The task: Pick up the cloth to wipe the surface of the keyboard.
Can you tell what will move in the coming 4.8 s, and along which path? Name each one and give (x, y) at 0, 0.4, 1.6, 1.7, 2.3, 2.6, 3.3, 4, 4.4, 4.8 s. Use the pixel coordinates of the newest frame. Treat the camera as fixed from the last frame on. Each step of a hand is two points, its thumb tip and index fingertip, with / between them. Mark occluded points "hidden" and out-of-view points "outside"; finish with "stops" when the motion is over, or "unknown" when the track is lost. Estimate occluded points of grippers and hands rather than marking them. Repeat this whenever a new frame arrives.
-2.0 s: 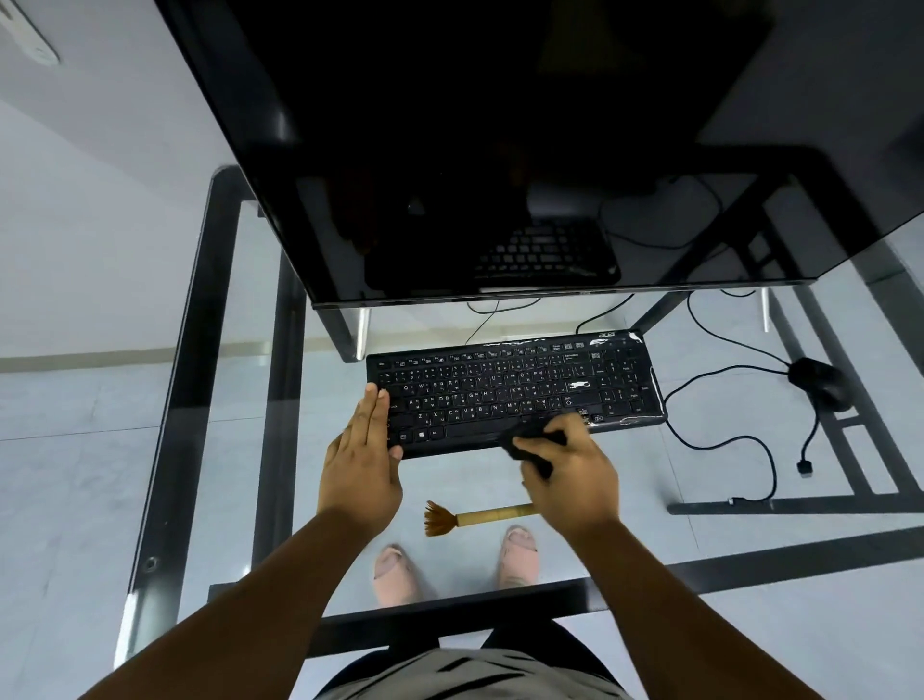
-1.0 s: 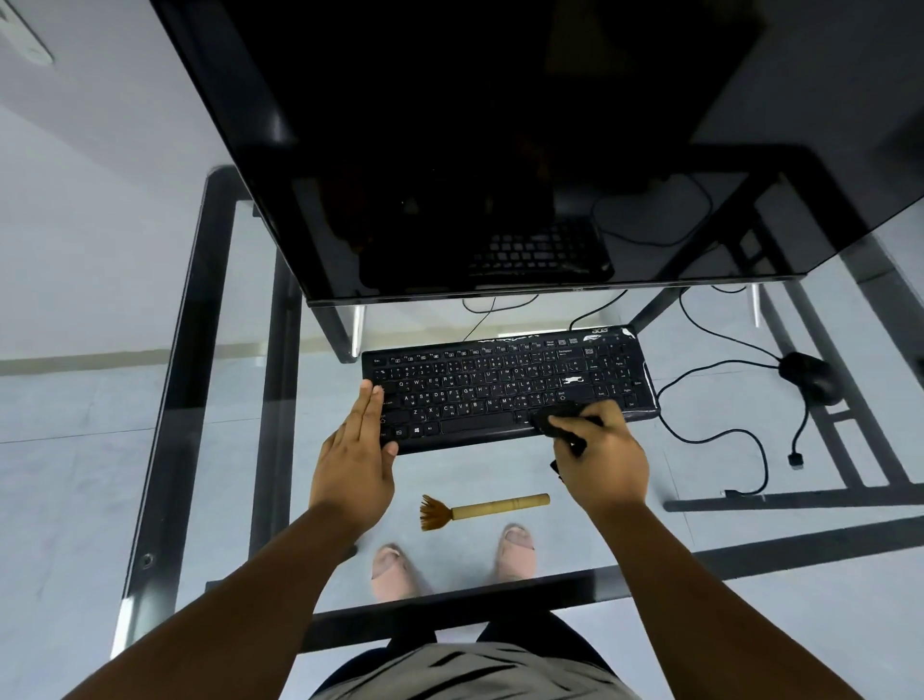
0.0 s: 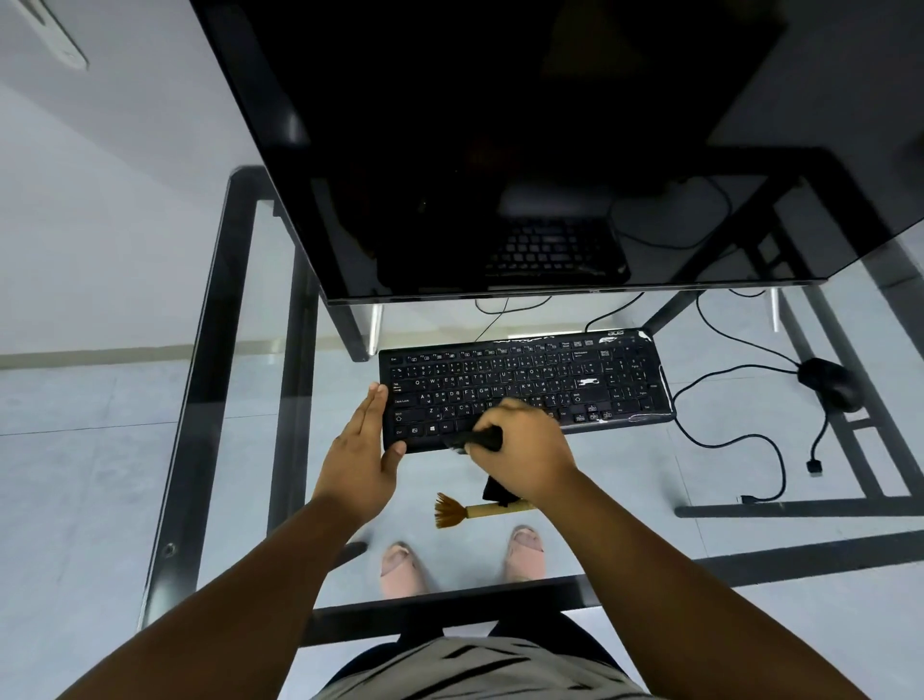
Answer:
black cloth: (488, 443) (490, 444) (580, 434) (583, 436) (566, 435) (556, 434) (564, 431) (521, 434) (486, 436) (461, 441)
left hand: (400, 442)/(381, 385) (400, 440)/(380, 386) (471, 454)/(427, 357) (487, 453)/(451, 347) (492, 447)/(447, 340) (484, 450)/(418, 354) (462, 454)/(390, 372) (441, 470)/(383, 387) (394, 454)/(380, 398) (365, 454)/(378, 402)
right hand: (468, 444)/(472, 435) (477, 439)/(483, 433) (577, 450)/(580, 428) (584, 453)/(583, 431) (577, 458)/(562, 439) (567, 452)/(551, 427) (574, 452)/(556, 431) (535, 450)/(519, 435) (498, 454)/(486, 441) (479, 459)/(463, 447)

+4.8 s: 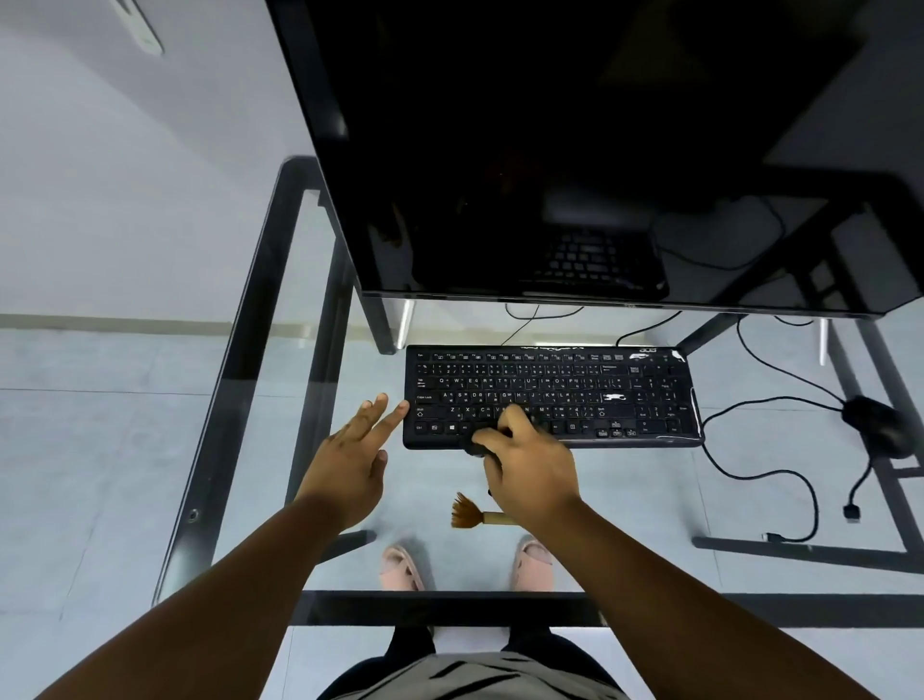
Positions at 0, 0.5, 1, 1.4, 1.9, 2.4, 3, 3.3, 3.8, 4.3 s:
black cloth: (479, 443) (462, 442) (505, 445) (634, 463) (601, 456) (536, 451) (572, 414) (656, 448) (684, 452) (697, 404)
left hand: (383, 445)/(401, 395) (377, 445)/(399, 396) (387, 438)/(386, 392) (521, 448)/(477, 359) (518, 455)/(502, 338) (428, 397)/(417, 350) (425, 390)/(416, 354) (505, 404)/(476, 351) (577, 447)/(532, 337) (572, 450)/(537, 337)
right hand: (495, 463)/(480, 449) (473, 462)/(463, 445) (513, 451)/(498, 437) (626, 475)/(631, 455) (594, 459)/(595, 442) (535, 450)/(532, 443) (565, 403)/(571, 390) (647, 451)/(660, 427) (679, 459)/(686, 436) (699, 401)/(695, 392)

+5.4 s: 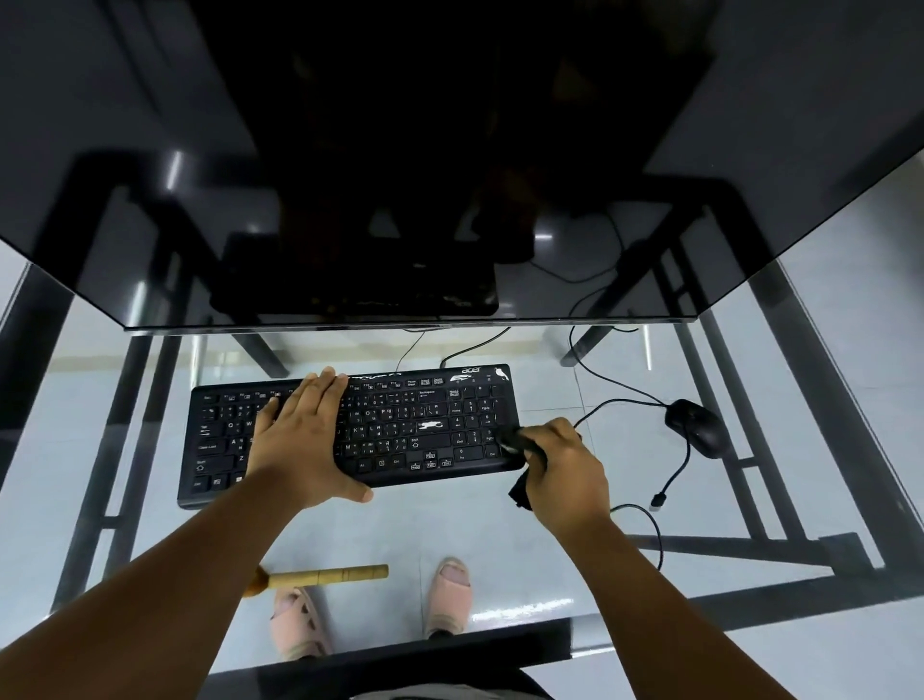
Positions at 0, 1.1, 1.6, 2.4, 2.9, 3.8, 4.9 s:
black cloth: (521, 452) (480, 375) (474, 382) (456, 364) (322, 380) (371, 373) (346, 360)
left hand: (379, 491)/(340, 367) (379, 484)/(334, 362) (378, 482)/(322, 361) (324, 480)/(275, 366) (298, 485)/(249, 364) (297, 483)/(243, 365) (265, 489)/(210, 374)
right hand: (535, 450)/(517, 435) (493, 383)/(474, 373) (488, 382)/(471, 372) (460, 366)/(456, 356) (331, 379)/(324, 367) (381, 371)/(374, 368) (355, 358)/(361, 357)

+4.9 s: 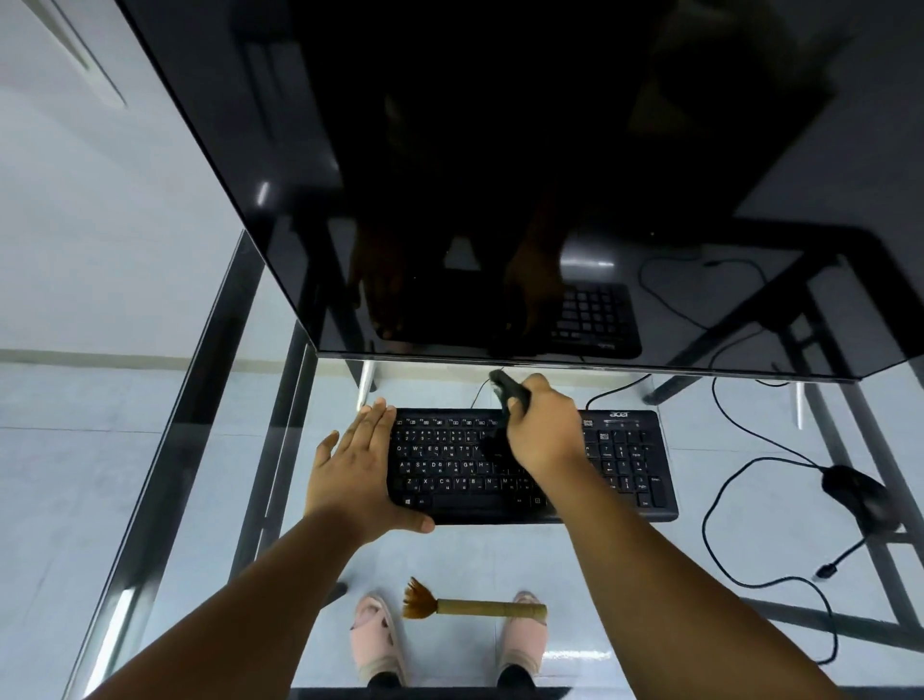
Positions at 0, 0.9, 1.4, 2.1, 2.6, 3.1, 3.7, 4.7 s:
black cloth: (508, 395) (483, 413) (431, 409) (464, 409) (586, 415) (605, 425) (603, 431) (643, 424)
left hand: (438, 515)/(388, 399) (438, 512)/(386, 399) (436, 514)/(373, 402) (437, 514)/(374, 402) (503, 518)/(464, 397) (499, 519)/(470, 396) stops
right hand: (519, 395)/(521, 394) (506, 436)/(499, 389) (457, 423)/(444, 387) (496, 426)/(470, 384) (592, 432)/(594, 406) (623, 447)/(608, 422) (624, 447)/(607, 423) (635, 428)/(646, 420)

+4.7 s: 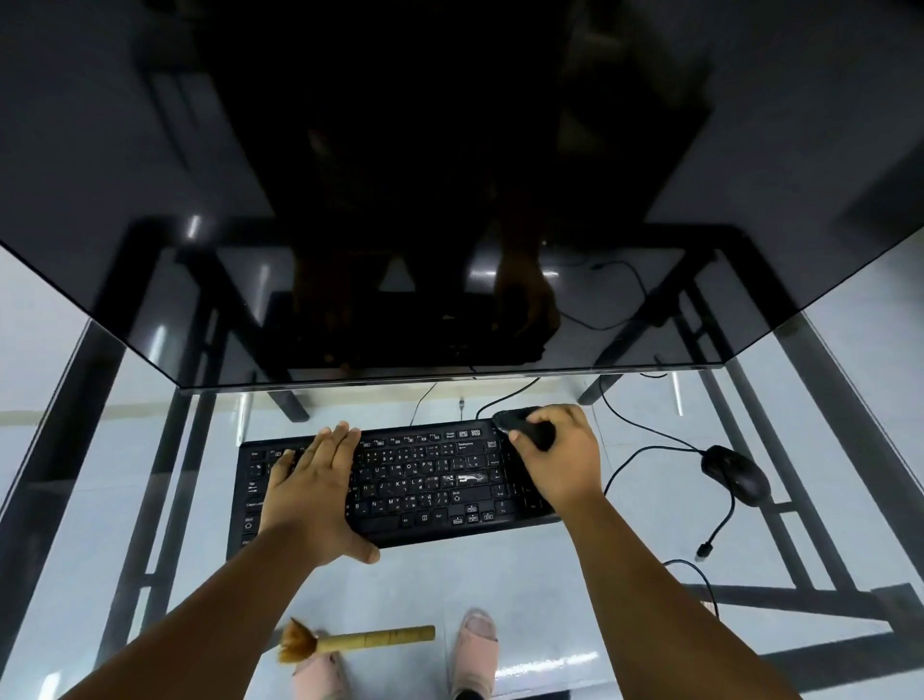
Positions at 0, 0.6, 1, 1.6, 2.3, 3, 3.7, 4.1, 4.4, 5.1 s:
black cloth: (525, 427) (541, 417) (444, 421) (498, 432) (470, 475) (472, 474) (426, 497) (373, 510) (379, 482) (272, 504)
left hand: (386, 545)/(351, 419) (386, 545)/(350, 418) (386, 543)/(349, 418) (384, 544)/(349, 420) (381, 547)/(350, 422) (382, 544)/(318, 428) (332, 560)/(280, 444) (302, 562)/(246, 451) (279, 561)/(228, 461) (242, 565)/(205, 482)
right hand: (518, 432)/(528, 423) (550, 424)/(536, 401) (462, 429)/(451, 404) (519, 449)/(498, 421) (491, 504)/(464, 480) (490, 495)/(469, 466) (455, 521)/(418, 504) (399, 537)/(363, 520) (396, 503)/(385, 467) (291, 526)/(279, 490)

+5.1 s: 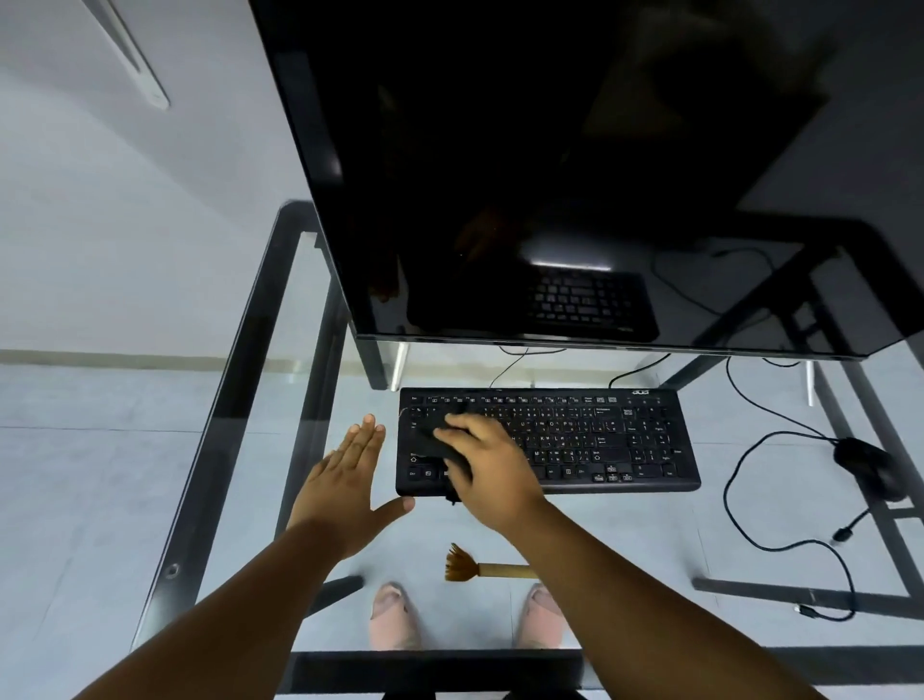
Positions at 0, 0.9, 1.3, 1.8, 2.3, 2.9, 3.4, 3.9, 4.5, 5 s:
black cloth: (436, 442) (409, 416) (439, 394) (430, 443) (596, 404) (636, 414) (624, 391) (637, 405) (662, 398) (638, 405)
left hand: (412, 491)/(377, 416) (404, 499)/(360, 418) (404, 499)/(360, 418) (399, 516)/(359, 420) (443, 493)/(382, 406) (506, 490)/(450, 395) stops
right hand: (453, 463)/(441, 430) (441, 432)/(398, 422) (461, 406)/(438, 379) (457, 442)/(426, 432) (607, 429)/(613, 397) (658, 440)/(659, 409) (644, 412)/(639, 380) (665, 426)/(654, 395) (680, 409)/(670, 395) (667, 421)/(655, 396)

